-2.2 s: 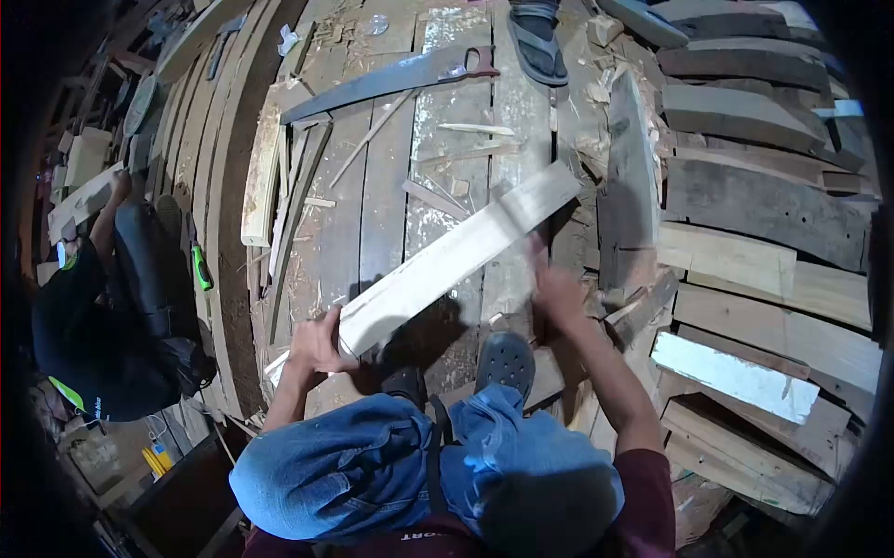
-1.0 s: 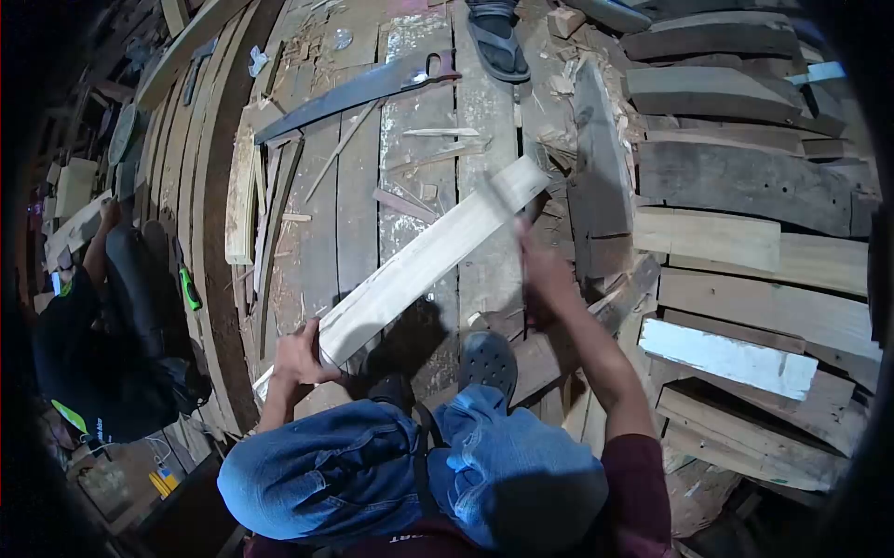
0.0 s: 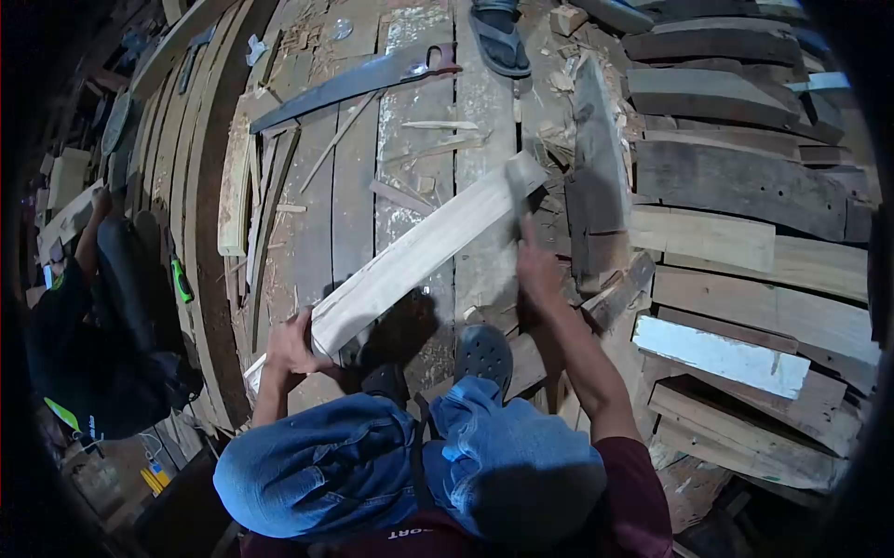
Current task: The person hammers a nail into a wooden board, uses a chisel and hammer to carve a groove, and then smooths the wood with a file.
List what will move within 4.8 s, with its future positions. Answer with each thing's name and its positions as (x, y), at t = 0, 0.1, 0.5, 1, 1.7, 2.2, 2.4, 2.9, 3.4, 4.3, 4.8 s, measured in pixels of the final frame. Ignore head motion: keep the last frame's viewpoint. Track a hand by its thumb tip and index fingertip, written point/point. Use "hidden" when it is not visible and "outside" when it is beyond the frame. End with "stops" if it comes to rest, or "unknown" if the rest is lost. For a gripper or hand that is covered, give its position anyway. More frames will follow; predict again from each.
long pale wooden board: (402, 264) (398, 266) (395, 265) (405, 263) (412, 251) (411, 282) (409, 284) (398, 284) (393, 267) (386, 267) (407, 258)
flat metal file: (521, 205) (445, 263) (488, 219) (457, 238) (461, 237) (461, 270) (460, 273) (454, 267) (488, 247) (507, 236) (467, 239)
left hand: (327, 362)/(309, 310) (330, 360)/(314, 307) (322, 355)/(306, 303) (338, 344)/(322, 304) (410, 288)/(389, 240) (394, 316)/(395, 266) (391, 314)/(393, 269) (392, 304)/(387, 276) (390, 284)/(376, 263) (388, 279)/(374, 260) (386, 283)/(373, 267)
right hand: (521, 253)/(532, 214) (498, 289)/(486, 257) (508, 267)/(507, 232) (471, 285)/(475, 250) (477, 281)/(480, 249) (486, 309)/(482, 277) (483, 315)/(482, 280) (471, 311)/(475, 277) (511, 289)/(511, 259) (523, 268)/(529, 237) (478, 286)/(487, 252)

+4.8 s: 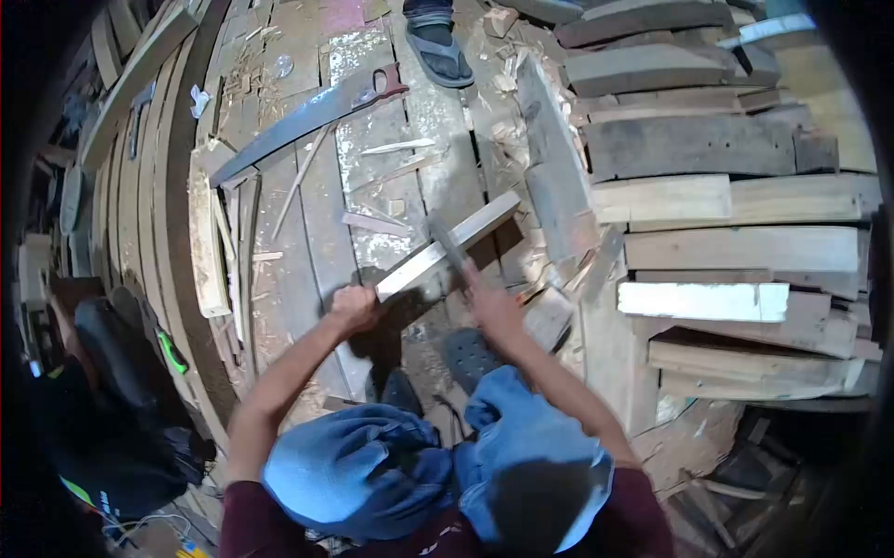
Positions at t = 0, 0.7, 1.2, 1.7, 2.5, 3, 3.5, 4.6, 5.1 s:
flat metal file: (451, 251) (518, 219) (521, 211) (517, 221) (478, 247) (472, 235) (458, 245) (503, 198) (497, 207)
left hand: (382, 309)/(364, 298) (442, 274)/(423, 262) (440, 267)/(416, 253) (443, 266)/(417, 254) (440, 268)/(421, 250) (443, 267)/(420, 249) (442, 266)/(417, 255) stops
right hand: (471, 293)/(473, 259) (523, 271)/(522, 239) (520, 269)/(517, 234) (513, 290)/(506, 261) (510, 291)/(500, 260) (501, 272)/(497, 241) (492, 286)/(484, 257) (515, 239)/(517, 209) (509, 248)/(506, 216)

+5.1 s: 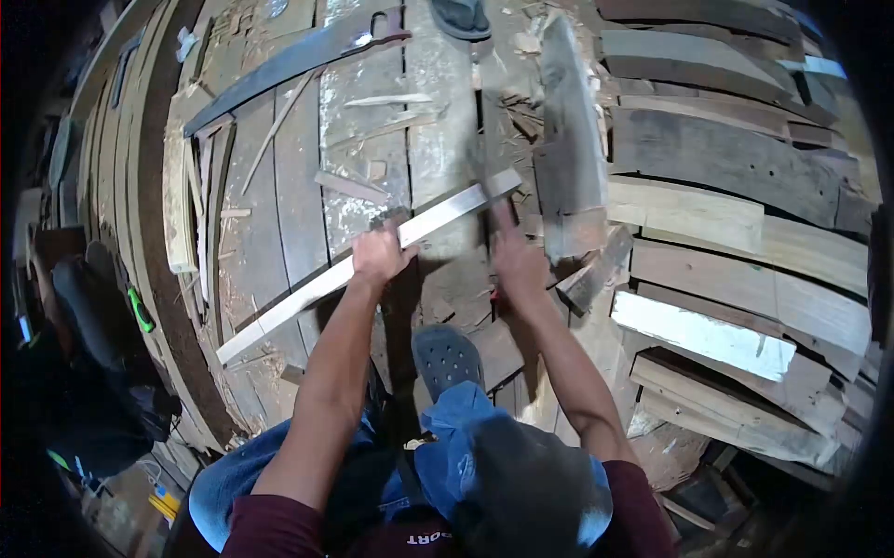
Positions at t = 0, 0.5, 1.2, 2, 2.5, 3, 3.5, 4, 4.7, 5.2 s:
long pale wooden board: (362, 257) (363, 259) (364, 260) (356, 276) (382, 272) stops
flat metal file: (490, 188) (469, 205) (534, 224) (493, 217) (450, 229) (483, 207) (423, 254) stops
left hand: (419, 248)/(391, 231) (419, 246)/(391, 229) (417, 249)/(390, 232) (365, 299)/(340, 272) (388, 282)/(368, 265) (387, 282)/(365, 265) (399, 284)/(375, 262) (414, 287)/(379, 255) (402, 281)/(385, 253) (406, 279)/(387, 254)
right hand: (497, 239)/(500, 201) (499, 259)/(499, 222) (533, 267)/(543, 236) (491, 269)/(503, 269) (465, 278)/(479, 280) (500, 254)/(508, 261) (449, 293)/(460, 292) stops

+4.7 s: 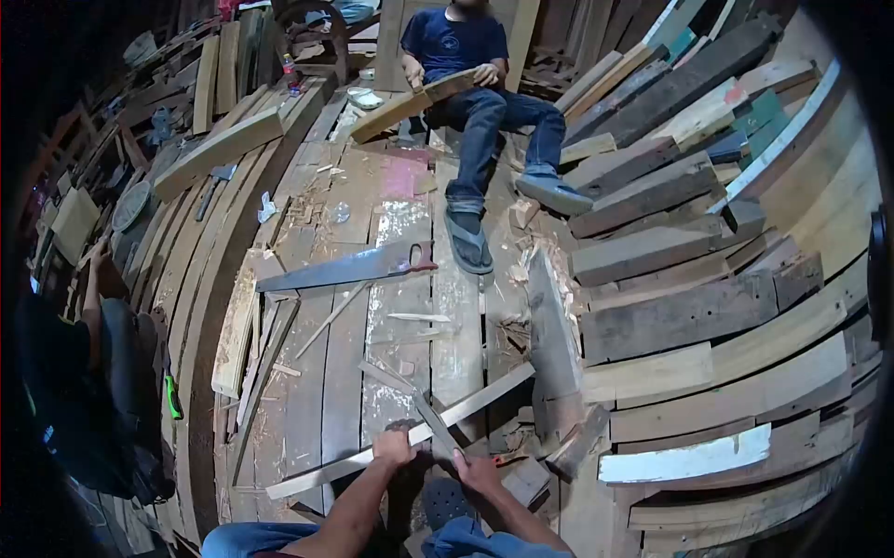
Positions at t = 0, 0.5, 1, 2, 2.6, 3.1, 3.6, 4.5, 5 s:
flat metal file: (437, 427) (439, 430) (440, 432) (437, 431) (437, 429) (514, 392) (491, 398) (503, 398) (498, 394)
right hand: (454, 455)/(461, 465) (459, 456)/(464, 465) (456, 458)/(459, 462) (454, 459)/(457, 463) (455, 458)/(460, 460) (519, 416)/(520, 429) (495, 418)/(502, 431) (504, 421)/(512, 436) (503, 409)/(509, 428)

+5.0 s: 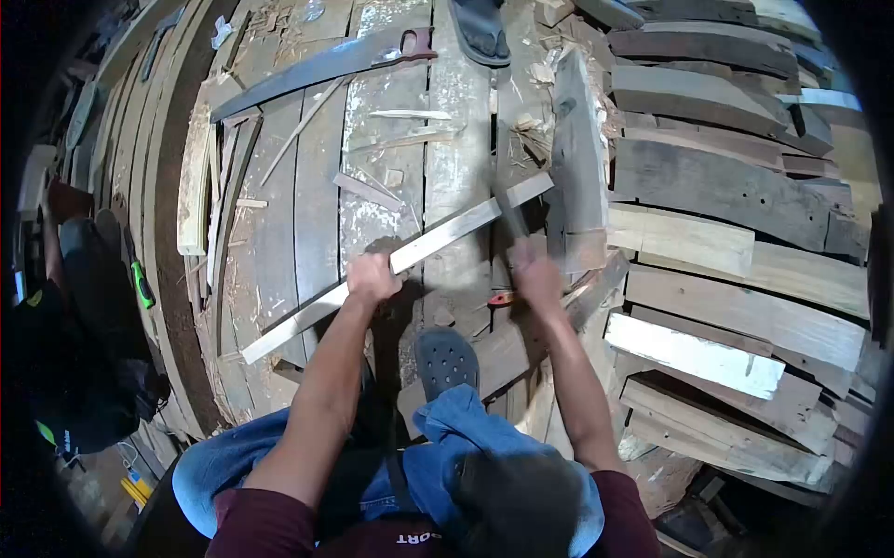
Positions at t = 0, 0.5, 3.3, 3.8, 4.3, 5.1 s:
long pale wooden board: (395, 262) (393, 265) (284, 357) (384, 289) stops
flat metal file: (510, 219) (445, 256) hidden (528, 187) (829, 182) (471, 72)
left hand: (403, 276)/(388, 261) (407, 281)/(390, 261) (383, 274)/(377, 263) (389, 310)/(369, 296) (385, 310)/(369, 299) (381, 309)/(364, 296)
right hand: (516, 240)/(519, 264) (473, 292)/(492, 303) (460, 238)/(462, 193) (527, 225)/(541, 188) (849, 188)/(851, 198) (446, 126)/(480, 87)

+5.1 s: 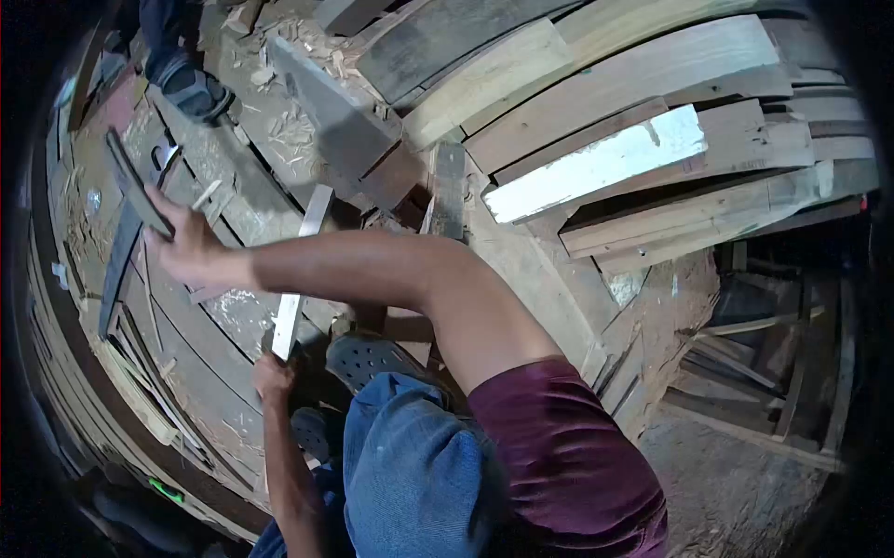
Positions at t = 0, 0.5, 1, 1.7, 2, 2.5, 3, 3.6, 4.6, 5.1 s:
long pale wooden board: (284, 339) (285, 347) (273, 346) (275, 350) (277, 347) (279, 344) (277, 346) (278, 346) (278, 345) (271, 358)
flat metal file: (137, 187) (226, 288) (266, 301) (296, 224) (298, 217) (286, 276) (277, 323) (291, 303) (289, 304) (304, 227)
right hand: (151, 237)/(156, 182) (277, 309)/(249, 282) (317, 320)/(294, 301) (333, 278)/(318, 250) (332, 270)/(312, 242) (339, 288)/(318, 261) (339, 322)/(305, 303) (346, 294)/(315, 269) (344, 300)/(317, 278) (341, 252)/(324, 227)

